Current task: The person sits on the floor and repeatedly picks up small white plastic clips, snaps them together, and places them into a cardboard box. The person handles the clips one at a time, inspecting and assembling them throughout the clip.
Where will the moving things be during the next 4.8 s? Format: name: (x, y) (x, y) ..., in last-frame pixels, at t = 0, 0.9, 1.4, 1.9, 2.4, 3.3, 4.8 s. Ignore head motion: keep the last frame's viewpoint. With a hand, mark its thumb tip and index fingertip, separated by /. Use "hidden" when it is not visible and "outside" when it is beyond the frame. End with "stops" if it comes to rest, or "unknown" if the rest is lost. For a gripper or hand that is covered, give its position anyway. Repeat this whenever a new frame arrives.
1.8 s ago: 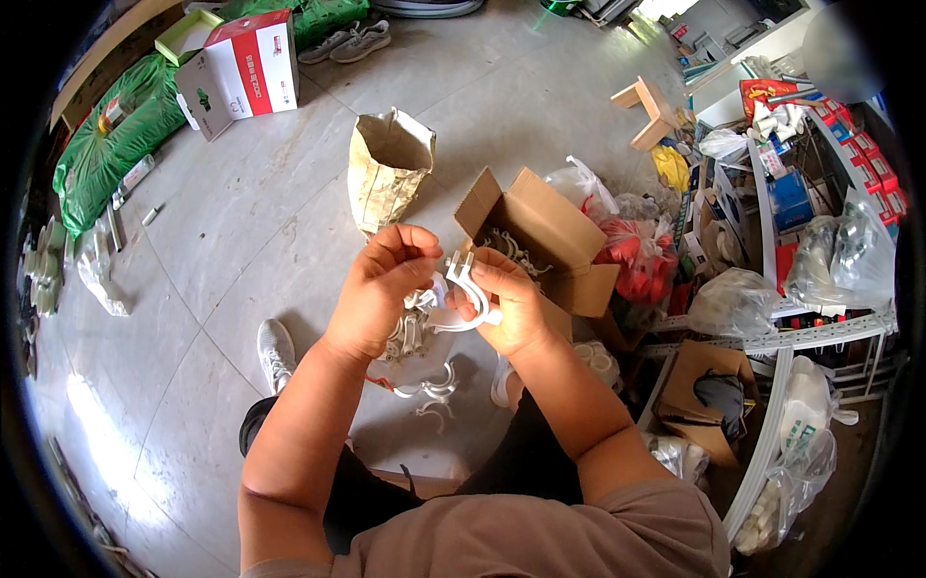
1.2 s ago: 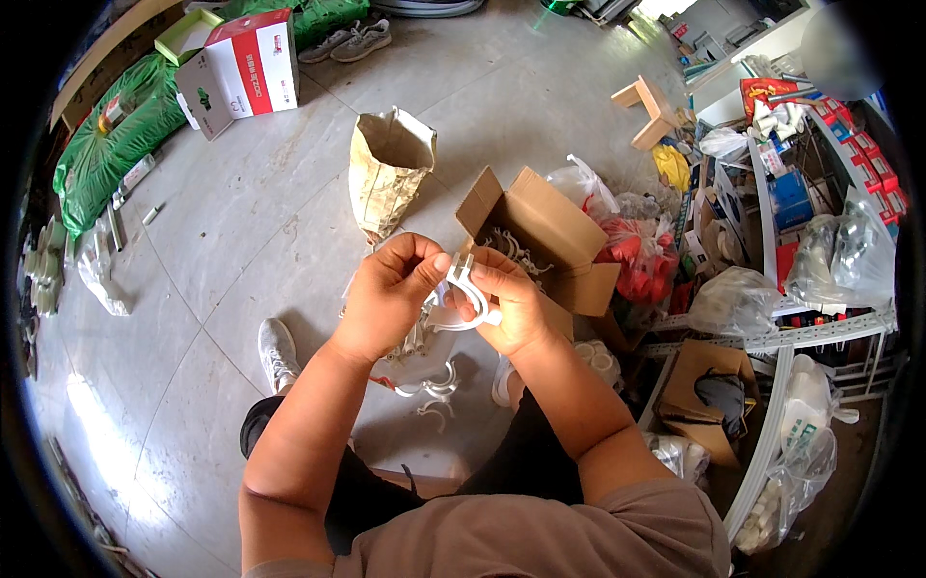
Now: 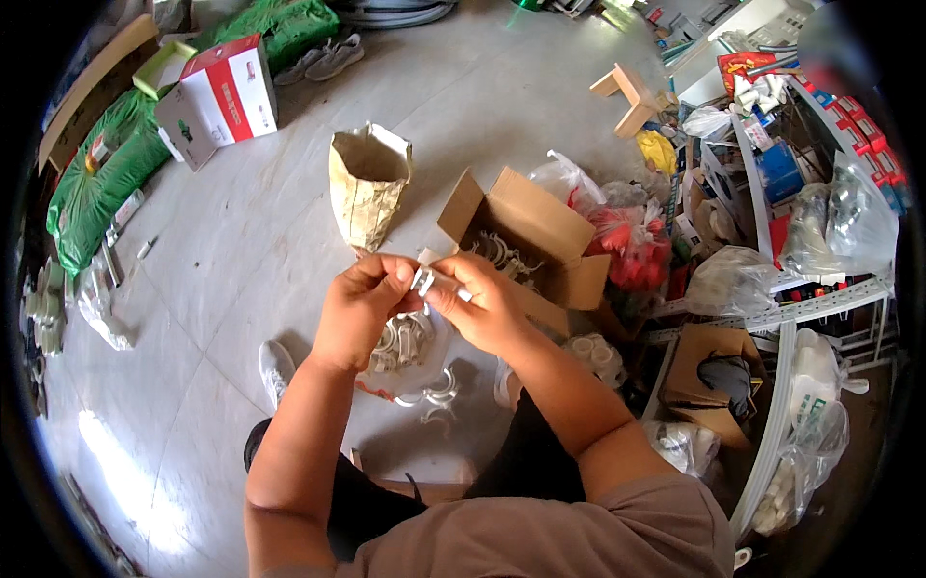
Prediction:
left hand: (402, 267)/(413, 272) (399, 273)/(404, 266) (402, 279)/(402, 259) (404, 277)/(403, 260) (410, 279)/(409, 261) (397, 267)/(403, 266) (278, 252)/(287, 243)
right hand: (429, 294)/(432, 273) (430, 293)/(436, 285) (430, 295)/(437, 286) (434, 295)/(441, 285) (439, 289)/(436, 285) (434, 292)/(441, 277) (358, 357)/(360, 351)

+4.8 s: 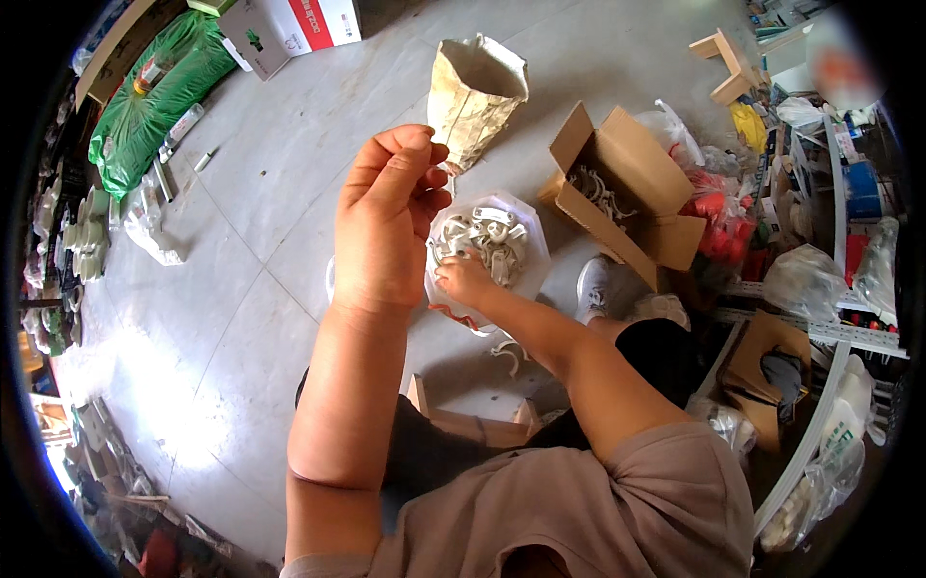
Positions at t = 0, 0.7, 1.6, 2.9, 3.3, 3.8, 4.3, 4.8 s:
white plastic pipe clip: hidden (589, 240) (600, 247) (585, 243) (588, 245) (593, 242) (614, 261) (658, 228)
left hand: (411, 142)/(423, 134) (522, 161)/(530, 161) (563, 190)/(570, 189) (565, 208)/(563, 208) (563, 209)/(564, 193) (568, 212)/(567, 194) (581, 228)/(590, 198) (577, 242)/(589, 214)
right hand: (439, 280)/(442, 273) (606, 206)/(580, 204) (611, 209)/(604, 227) (595, 222)/(576, 220) (599, 220)/(581, 226) (598, 220)/(587, 228) (623, 223)/(603, 236) (670, 179)/(660, 193)

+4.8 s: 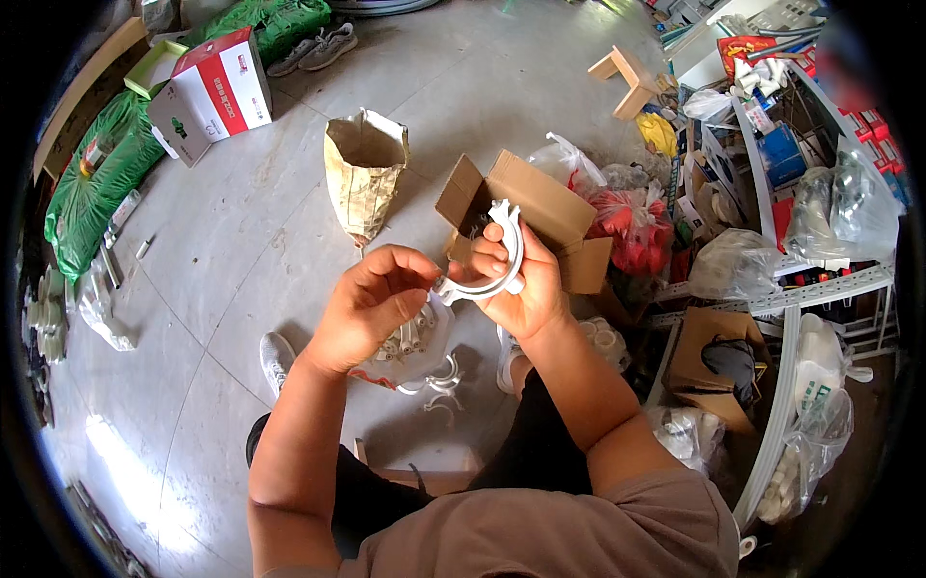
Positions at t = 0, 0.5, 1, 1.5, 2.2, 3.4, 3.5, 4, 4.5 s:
white plastic pipe clip: (505, 269) (461, 261) (451, 269) (452, 275) (438, 286) (451, 278) (449, 282) (513, 235) hidden
left hand: (423, 298)/(429, 272) (433, 288)/(434, 266) (434, 285)/(437, 267) (425, 272)/(426, 274) (419, 278)/(413, 267) (423, 283)/(422, 272) (425, 287)/(425, 275) (337, 237)/(344, 230) (331, 239)/(337, 231)
right hand: (520, 218)/(502, 236) (489, 244)/(483, 224) (445, 288)/(450, 275) (447, 287)/(453, 275) (440, 303)/(455, 285) (444, 299)/(459, 284) (445, 305)/(454, 288) (513, 243)/(517, 238) (402, 332)/(413, 325)

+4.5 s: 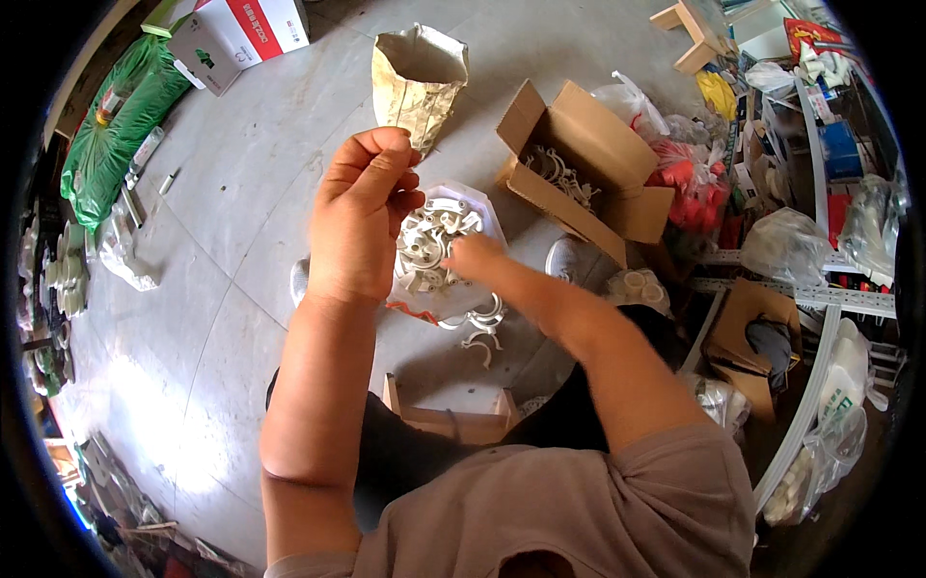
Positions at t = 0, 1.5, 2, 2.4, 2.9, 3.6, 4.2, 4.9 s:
white plastic pipe clip: hidden hidden hidden (500, 195) (549, 184) (574, 204) (547, 221) (545, 218)
left hand: (393, 146)/(401, 137) (396, 137)/(409, 131) (391, 141)/(396, 140) (405, 139)/(413, 136) (519, 240)/(512, 199) (541, 247)/(539, 209) (516, 176)/(517, 194) (505, 174)/(503, 171)
right hand: (449, 263)/(461, 256) (454, 282)/(445, 266) (448, 266)/(439, 250) (518, 208)/(490, 163) (588, 159)/(562, 137) (590, 164)/(571, 177) (563, 181)/(549, 195) (550, 180)/(538, 189)

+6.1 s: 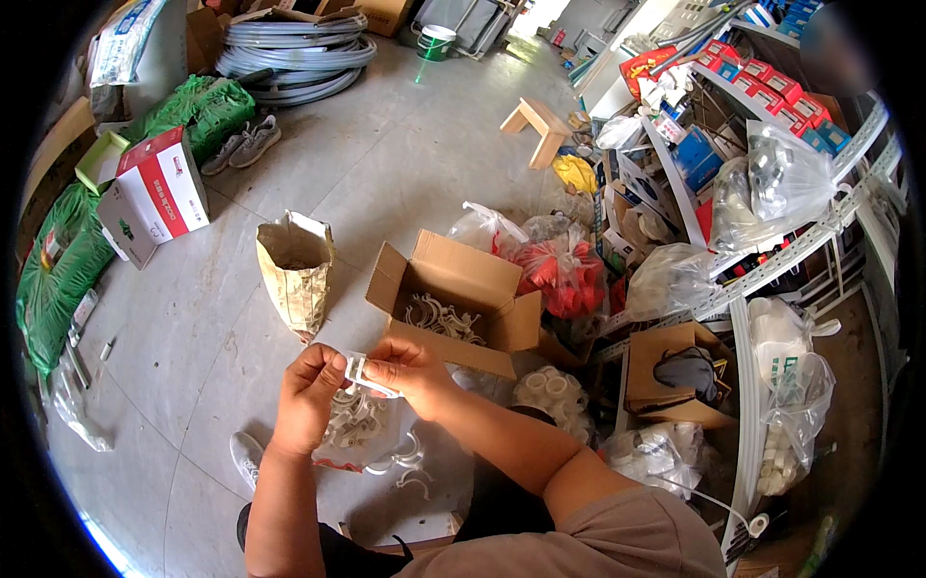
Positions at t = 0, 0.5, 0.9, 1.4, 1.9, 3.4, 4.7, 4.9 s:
white plastic pipe clip: (368, 379) (372, 383) (390, 385) (422, 342) (363, 352) (373, 362) stops
left hand: (342, 361)/(344, 370) (347, 372)/(344, 373) (341, 367)/(342, 366) (387, 390)/(376, 356) (361, 362)/(355, 346) (332, 345)/(331, 336) (341, 358)/(336, 352) (343, 361)/(337, 356)
right hand: (368, 367)/(367, 369) (373, 366)/(373, 371) (386, 348)/(384, 360) (429, 297)/(408, 313) (365, 371)/(365, 351) (373, 363)/(379, 369) (367, 372)/(378, 368) (369, 388)/(383, 374)

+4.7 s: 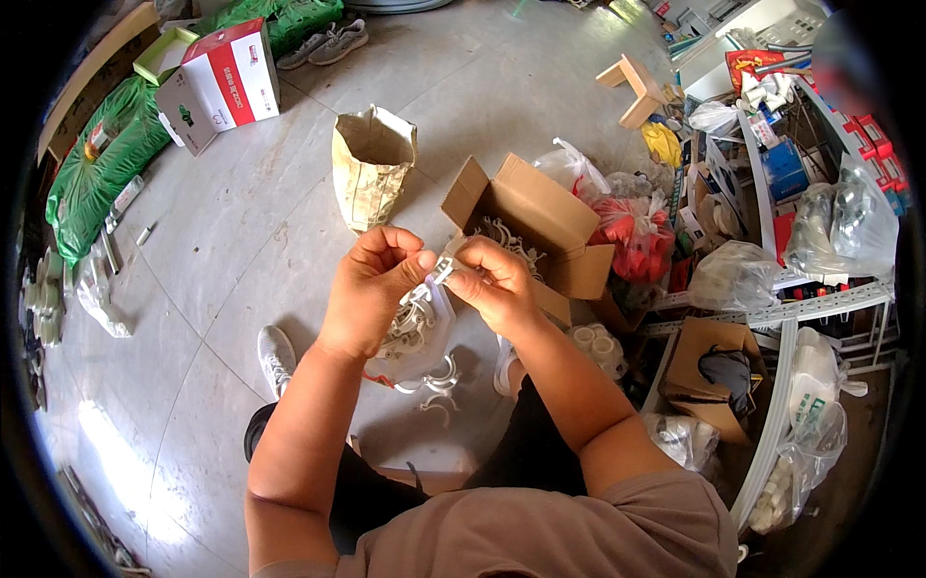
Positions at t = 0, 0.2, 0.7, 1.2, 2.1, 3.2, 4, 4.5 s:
white plastic pipe clip: (453, 266) (455, 269) (473, 245) (462, 235) hidden hidden hidden hidden
white plastic pipe clip: hidden hidden hidden hidden hidden (424, 259) (447, 290) (442, 287)
left hand: (424, 256)/(418, 249) (426, 259)/(419, 254) (437, 274)/(438, 250) (404, 249)/(406, 226) (337, 228)/(336, 213) (340, 223)/(344, 214) (424, 274)/(423, 232) (418, 253)/(421, 262)
right hand: (447, 279)/(458, 277) (447, 296)/(464, 283) (455, 285)/(467, 266) (456, 269)/(468, 252) (393, 327)/(394, 324) (429, 278)/(414, 237) (452, 263)/(450, 265) (447, 269)/(449, 266)

